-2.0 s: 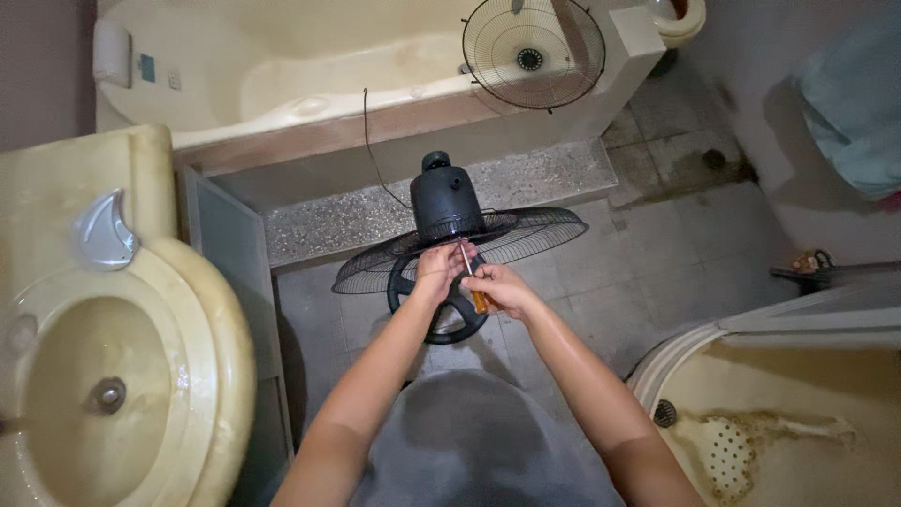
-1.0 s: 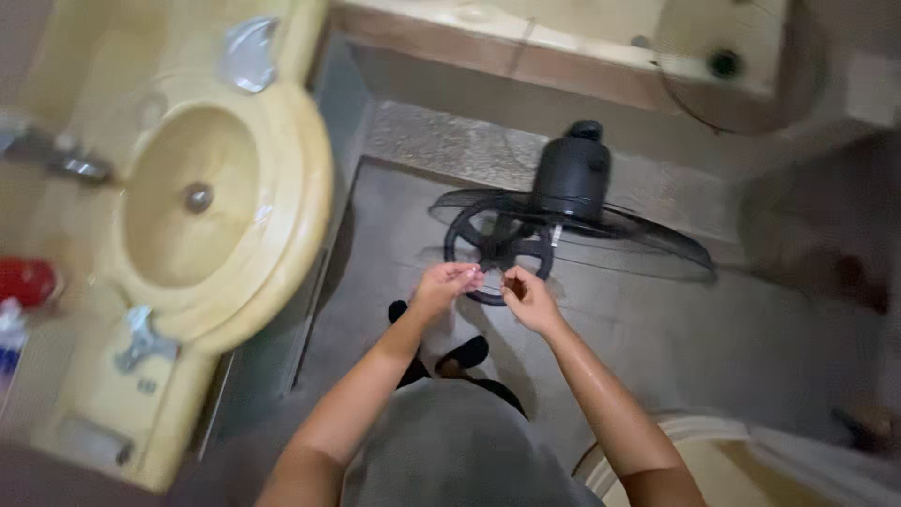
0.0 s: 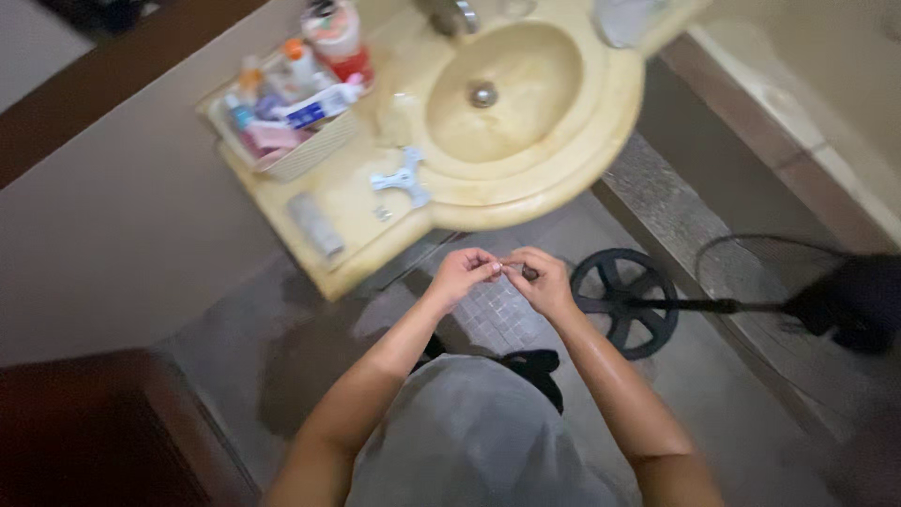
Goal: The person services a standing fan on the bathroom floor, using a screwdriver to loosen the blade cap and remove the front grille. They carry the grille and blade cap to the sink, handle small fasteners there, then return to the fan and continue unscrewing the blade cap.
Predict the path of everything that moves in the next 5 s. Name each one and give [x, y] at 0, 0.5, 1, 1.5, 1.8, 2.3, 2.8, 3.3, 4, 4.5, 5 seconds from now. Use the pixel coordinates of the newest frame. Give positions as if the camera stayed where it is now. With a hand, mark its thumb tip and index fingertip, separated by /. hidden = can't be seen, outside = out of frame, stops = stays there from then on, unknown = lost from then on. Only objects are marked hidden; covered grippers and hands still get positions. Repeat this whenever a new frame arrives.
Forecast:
yellow-handled screwdriver: [524, 270] [392, 237] [356, 194] [361, 205] [361, 206] [362, 203] [435, 201] [600, 286] [792, 378] [793, 361] [787, 352]
small metal screw: [498, 265] [388, 243] [362, 209] [361, 222] [359, 224] [380, 219] [380, 219] [380, 219] [380, 219] hidden hidden
left hand: [495, 266]/[497, 265] [380, 245]/[384, 243] [357, 209]/[359, 206] [351, 215]/[354, 206] [350, 221]/[353, 208] [353, 224]/[354, 210] [393, 219]/[393, 208] [546, 257]/[553, 250] [754, 315]/[760, 311] [724, 284]/[716, 273] [792, 287]/[828, 260]
right hand: [507, 269]/[507, 261] [378, 244]/[375, 236] [349, 201]/[345, 196] [361, 203]/[358, 204] [360, 204]/[358, 205] [363, 201]/[359, 200] [430, 212]/[435, 207] [603, 291]/[596, 289] [791, 383]/[779, 380] [783, 359]/[781, 366] [787, 350]/[778, 355]

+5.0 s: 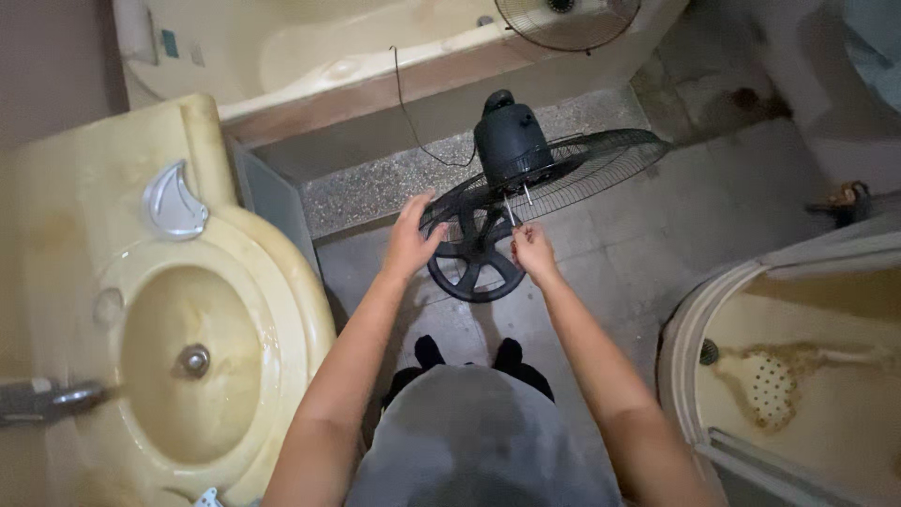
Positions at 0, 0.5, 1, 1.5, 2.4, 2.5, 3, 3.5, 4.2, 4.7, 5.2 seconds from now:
left hand: [445, 226]/[430, 192] [433, 218]/[441, 195] [431, 222]/[439, 195] [432, 219]/[444, 195] [422, 224]/[439, 195] [421, 226]/[437, 198] [425, 218]/[436, 196] stops

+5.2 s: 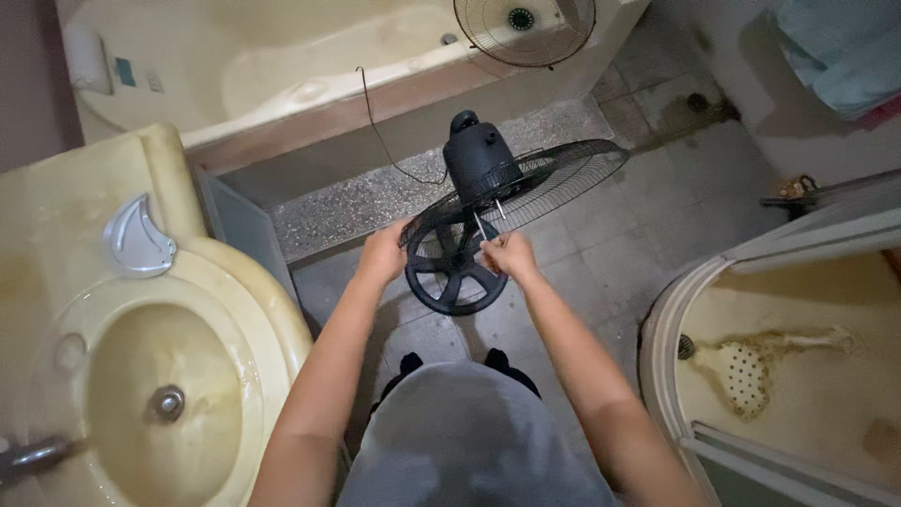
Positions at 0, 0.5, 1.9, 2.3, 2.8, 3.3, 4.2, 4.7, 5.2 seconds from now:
right hand: [479, 241]/[488, 254] [471, 238]/[488, 239] [471, 246]/[484, 250] [472, 240]/[480, 251] stops

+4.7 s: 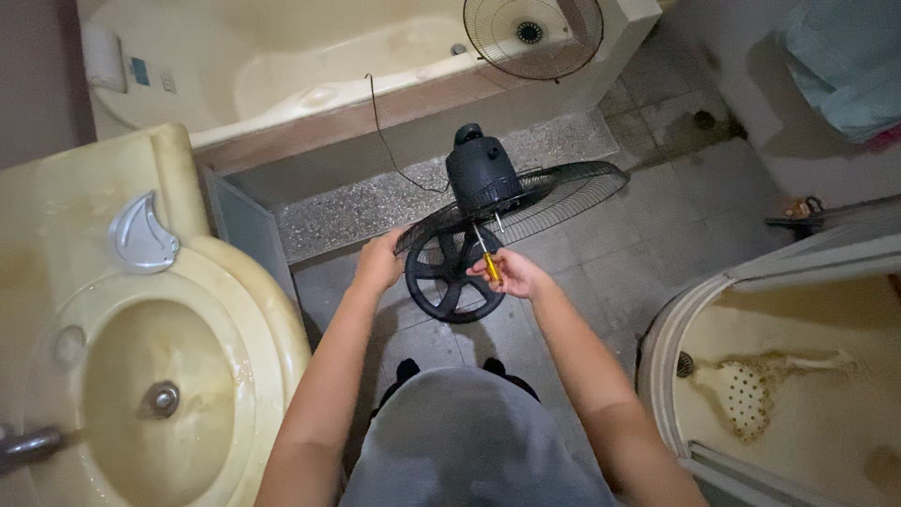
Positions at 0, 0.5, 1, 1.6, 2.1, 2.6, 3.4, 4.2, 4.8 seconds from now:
right hand: [488, 253]/[470, 267] [479, 255]/[474, 264] [470, 258]/[482, 262] [482, 252]/[475, 265] [484, 254]/[471, 264] [475, 259]/[480, 264] [491, 253]/[472, 267] [479, 258]/[478, 263] [474, 254]/[480, 265]

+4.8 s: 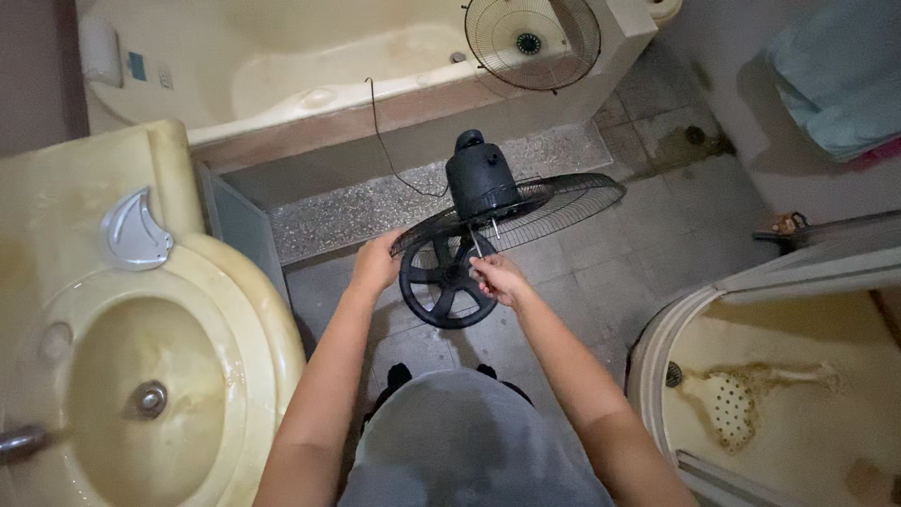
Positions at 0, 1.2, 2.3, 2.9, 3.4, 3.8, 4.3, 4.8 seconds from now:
yellow-handled screwdriver: [480, 258] [486, 260] [478, 266] [486, 266] [491, 255] [500, 257] [463, 278] [359, 344]
small metal screw: [469, 227] [477, 229] [474, 229] [477, 234] [479, 228] [469, 261] [434, 289] [324, 396]
left hand: [397, 252]/[408, 230] [468, 217]/[483, 217] [472, 218]/[482, 219] [477, 213]/[481, 214] [473, 214]/[479, 216] [470, 261]/[468, 260] [440, 296]/[433, 288] [339, 392]/[321, 383]
right hand: [468, 256]/[474, 267] [481, 252]/[472, 262] [468, 260]/[473, 265] [472, 262]/[481, 266] [483, 263]/[490, 264] [483, 269]/[491, 271] [446, 293]/[444, 291] [352, 374]/[348, 369]

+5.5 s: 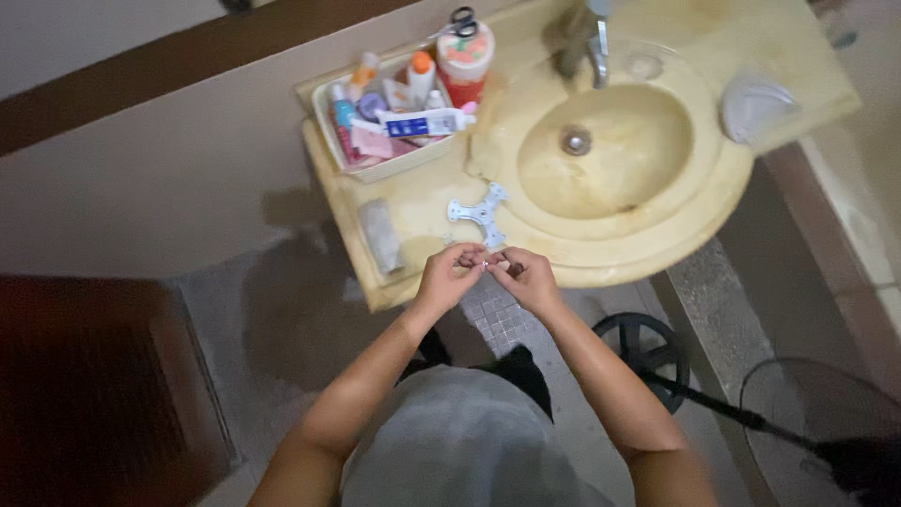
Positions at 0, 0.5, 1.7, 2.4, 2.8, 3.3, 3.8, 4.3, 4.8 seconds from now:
yellow-handled screwdriver: [512, 268] [460, 236] [429, 223] [425, 224] [439, 209] [544, 282] [679, 442] outside outside
small metal screw: [484, 263] [439, 239] [406, 230] [403, 231] [428, 236] [428, 236] [428, 236] hidden hidden
left hand: [481, 266]/[482, 249] [442, 246]/[437, 233] [413, 240]/[413, 228] [411, 238]/[411, 227] [411, 238]/[412, 223] [493, 269]/[501, 255] [637, 398]/[654, 394] outside [885, 506]/outside
right hand: [491, 268]/[493, 261] [446, 243]/[445, 236] [432, 226]/[430, 222] [428, 225]/[427, 222] [441, 216]/[438, 208] [533, 285]/[539, 286] [668, 439]/[658, 436] outside outside

